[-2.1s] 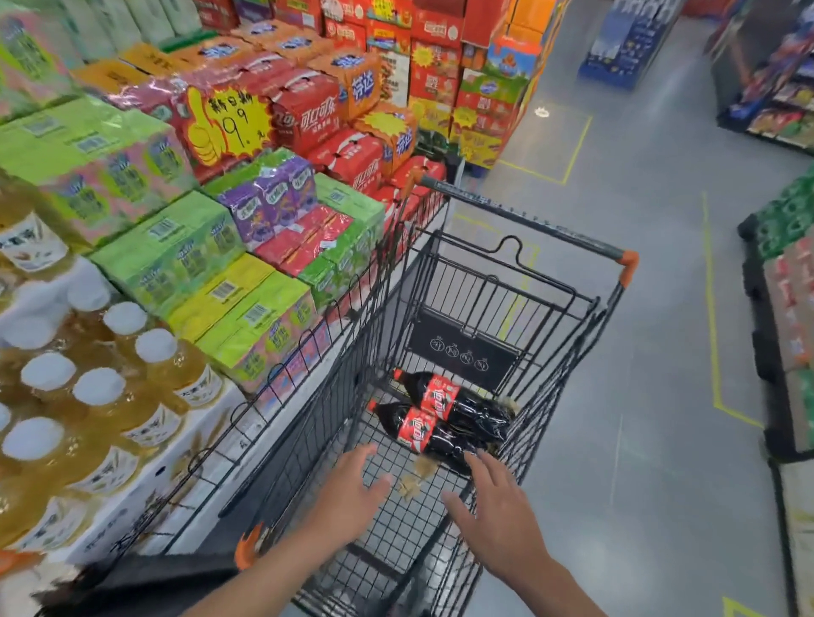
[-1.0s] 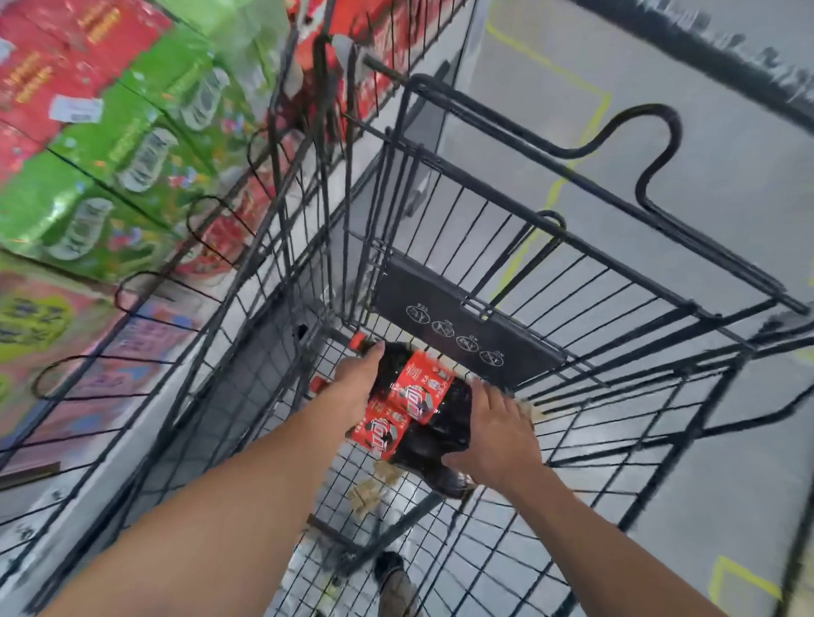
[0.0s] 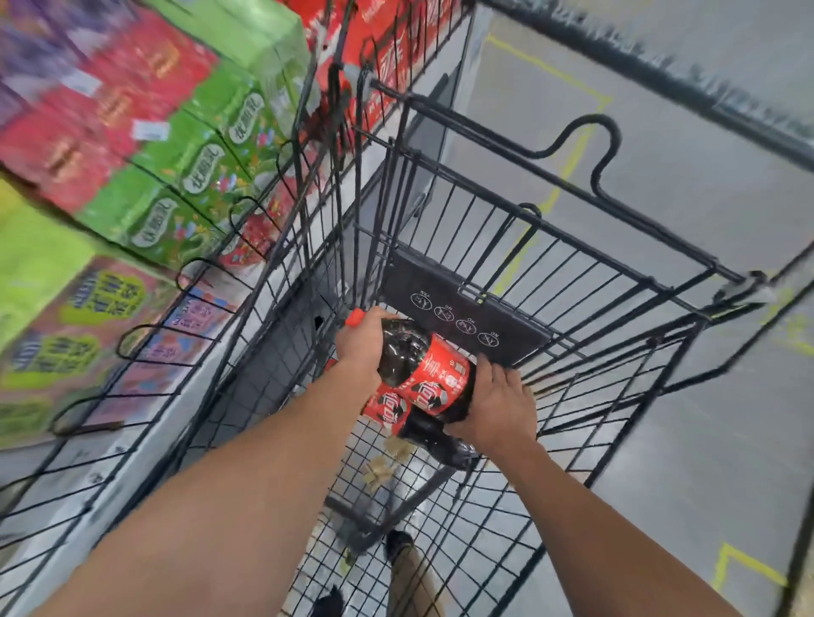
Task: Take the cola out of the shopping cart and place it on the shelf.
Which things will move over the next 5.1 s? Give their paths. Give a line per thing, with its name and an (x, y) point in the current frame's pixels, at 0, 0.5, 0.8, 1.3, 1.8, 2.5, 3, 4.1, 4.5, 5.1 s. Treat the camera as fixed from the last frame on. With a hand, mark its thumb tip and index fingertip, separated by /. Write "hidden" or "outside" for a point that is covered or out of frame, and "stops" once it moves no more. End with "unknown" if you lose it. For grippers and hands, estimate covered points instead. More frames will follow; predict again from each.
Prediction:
large red-capped cola bottle: (430, 370) (402, 376) (237, 466) hidden hidden hidden hidden hidden hidden hidden
left hand: (401, 316)/(389, 322) (340, 305)/(345, 304) outside/(36, 307) unknown
right hand: (440, 423)/(484, 350) (413, 481)/(472, 360) outside/(401, 445) unknown

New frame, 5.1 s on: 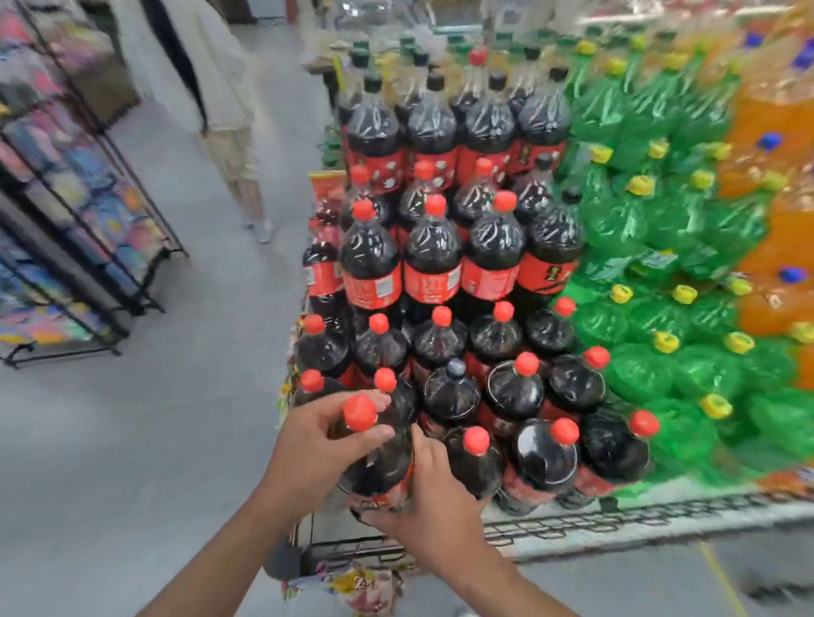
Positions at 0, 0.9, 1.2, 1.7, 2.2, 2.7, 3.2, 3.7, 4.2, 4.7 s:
large red-capped cola bottle: (375, 461) (378, 493) (379, 491) (366, 506) (388, 544) hidden hidden hidden hidden hidden
left hand: (388, 433)/(387, 404) (410, 473)/(415, 436) (410, 475)/(416, 439) (410, 478)/(422, 442) outside/(689, 546) outside outside outside outside outside
right hand: (361, 510)/(412, 416) (388, 513)/(431, 442) (386, 515)/(427, 444) (410, 496)/(423, 452) outside/(787, 603) outside outside outside outside outside

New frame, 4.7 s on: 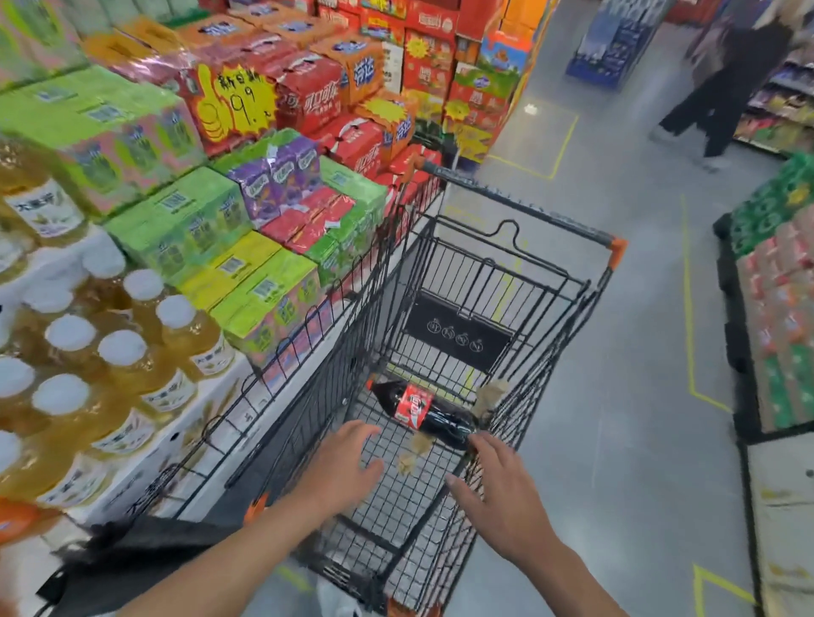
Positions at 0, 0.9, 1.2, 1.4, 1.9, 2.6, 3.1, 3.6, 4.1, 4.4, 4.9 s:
large red-capped cola bottle: (424, 411) (418, 406) (417, 411) (413, 416) (411, 423) (412, 411) (427, 353) (428, 327) (259, 459) outside hidden
left hand: (383, 456)/(378, 424) (398, 388)/(380, 394) (395, 373)/(379, 399) (399, 370)/(389, 395) (388, 379)/(381, 401) (385, 363)/(375, 380) (389, 292)/(377, 310) (379, 242)/(381, 257) (31, 531)/(79, 498) unknown
right hand: (448, 470)/(470, 427) (448, 427)/(453, 390) (437, 431)/(445, 386) (432, 432)/(442, 391) (426, 430)/(438, 388) (429, 429)/(441, 387) (441, 393)/(470, 333) (458, 398)/(479, 306) (352, 572)/(315, 421) outside unknown

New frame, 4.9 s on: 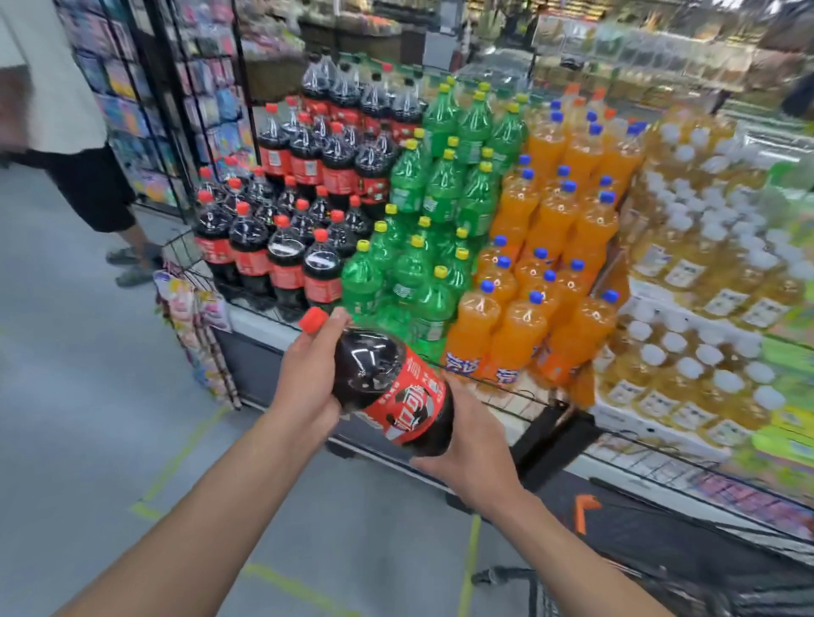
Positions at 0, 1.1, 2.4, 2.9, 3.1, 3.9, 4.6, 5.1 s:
large red-capped cola bottle: (392, 388) (172, 296) (157, 194) (190, 210) (187, 220) (196, 240) (187, 227) (187, 228)
left hand: (348, 311)/(352, 317) (67, 224)/(89, 232) (118, 121)/(123, 120) (165, 153)/(172, 147) (166, 171)/(175, 162) (175, 193)/(191, 188) (164, 190)/(184, 175) (120, 168)/(139, 151)
right hand: (403, 463)/(436, 373) (183, 327)/(186, 265) (128, 200)/(149, 166) (145, 186)/(202, 176) (141, 189)/(196, 178) (160, 218)/(201, 202) (154, 197)/(189, 180) (129, 161)/(165, 151)

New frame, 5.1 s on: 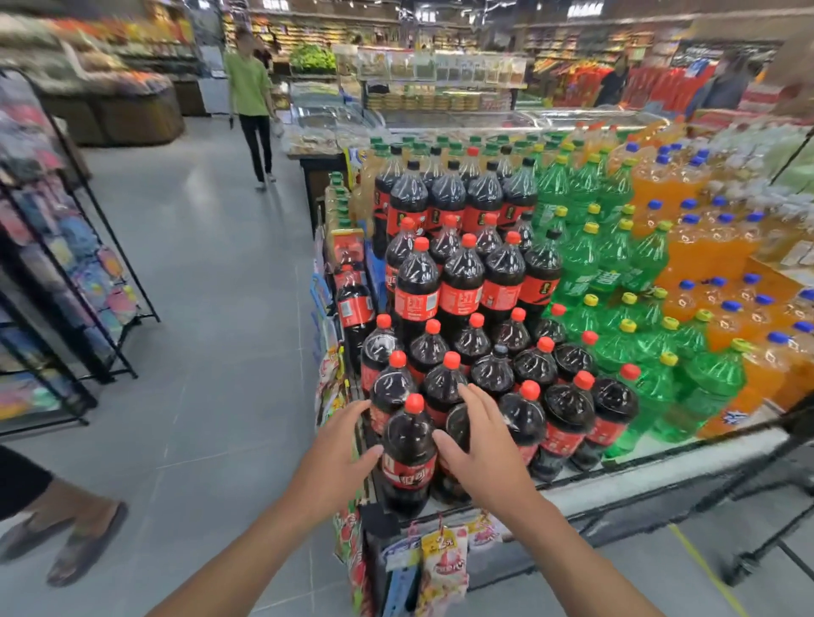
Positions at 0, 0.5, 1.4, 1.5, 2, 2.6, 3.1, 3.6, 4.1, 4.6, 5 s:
large red-capped cola bottle: (356, 308) (356, 308) (356, 308) (356, 308) (356, 308) (356, 308) (353, 300) (351, 298) (359, 306) (366, 319) (365, 322)
left hand: (379, 442)/(367, 395) (290, 398)/(291, 359) (315, 351)/(326, 318) (327, 350)/(338, 317) (363, 368)/(391, 339) (356, 319)/(382, 312) (344, 274)/(353, 265) (344, 274)/(350, 269) (352, 279)/(363, 273) (343, 318)/(383, 301) (345, 325)/(380, 308)
right hand: (437, 426)/(462, 379) (380, 380)/(405, 347) (357, 313)/(379, 298) (359, 312)/(378, 302) (372, 326)/(384, 329) (368, 319)/(389, 317) (337, 285)/(360, 275) (338, 287)/(360, 279) (345, 292)/(373, 287) (357, 296)/(374, 292) (361, 295)/(369, 293)

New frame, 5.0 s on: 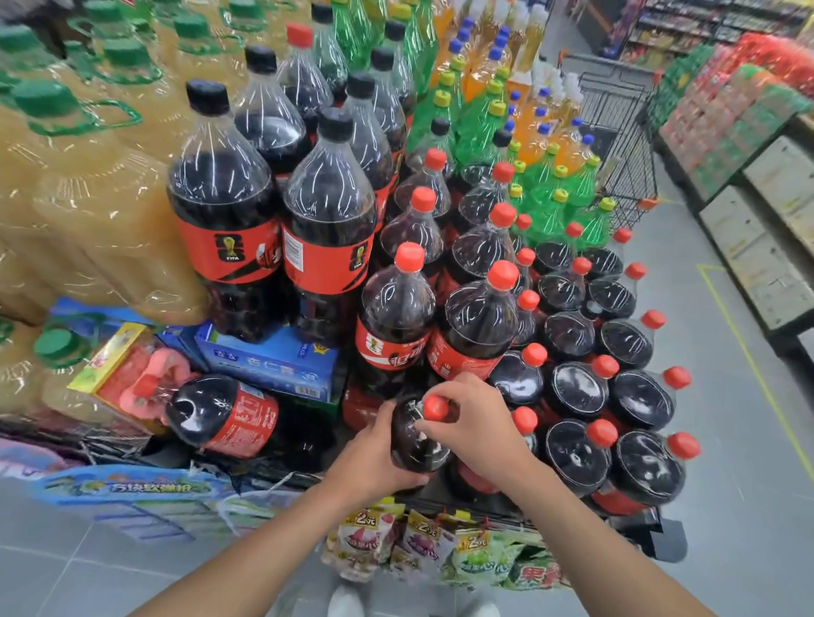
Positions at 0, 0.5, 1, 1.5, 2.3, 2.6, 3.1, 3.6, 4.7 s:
large red-capped cola bottle: (421, 436) (437, 434) (440, 434) (412, 438) stops
large red-capped cola bottle: (232, 419) (232, 419) (232, 419) (239, 415) (246, 411) (275, 410) (327, 423) (316, 423) (369, 424)
left hand: (434, 478)/(406, 399) (451, 475)/(424, 397) (445, 475)/(419, 384) (182, 405)/(148, 362) (172, 397)/(159, 363) (218, 382)/(217, 363) (318, 398)/(307, 370) (301, 438)/(298, 380) (381, 459)/(354, 386)
right hand: (419, 422)/(425, 405) (434, 417)/(440, 396) (433, 420)/(436, 380) (251, 451)/(256, 376) (235, 451)/(248, 388) (247, 446)/(280, 382) (297, 452)/(327, 375) (306, 415)/(310, 373) (357, 406)/(356, 387)

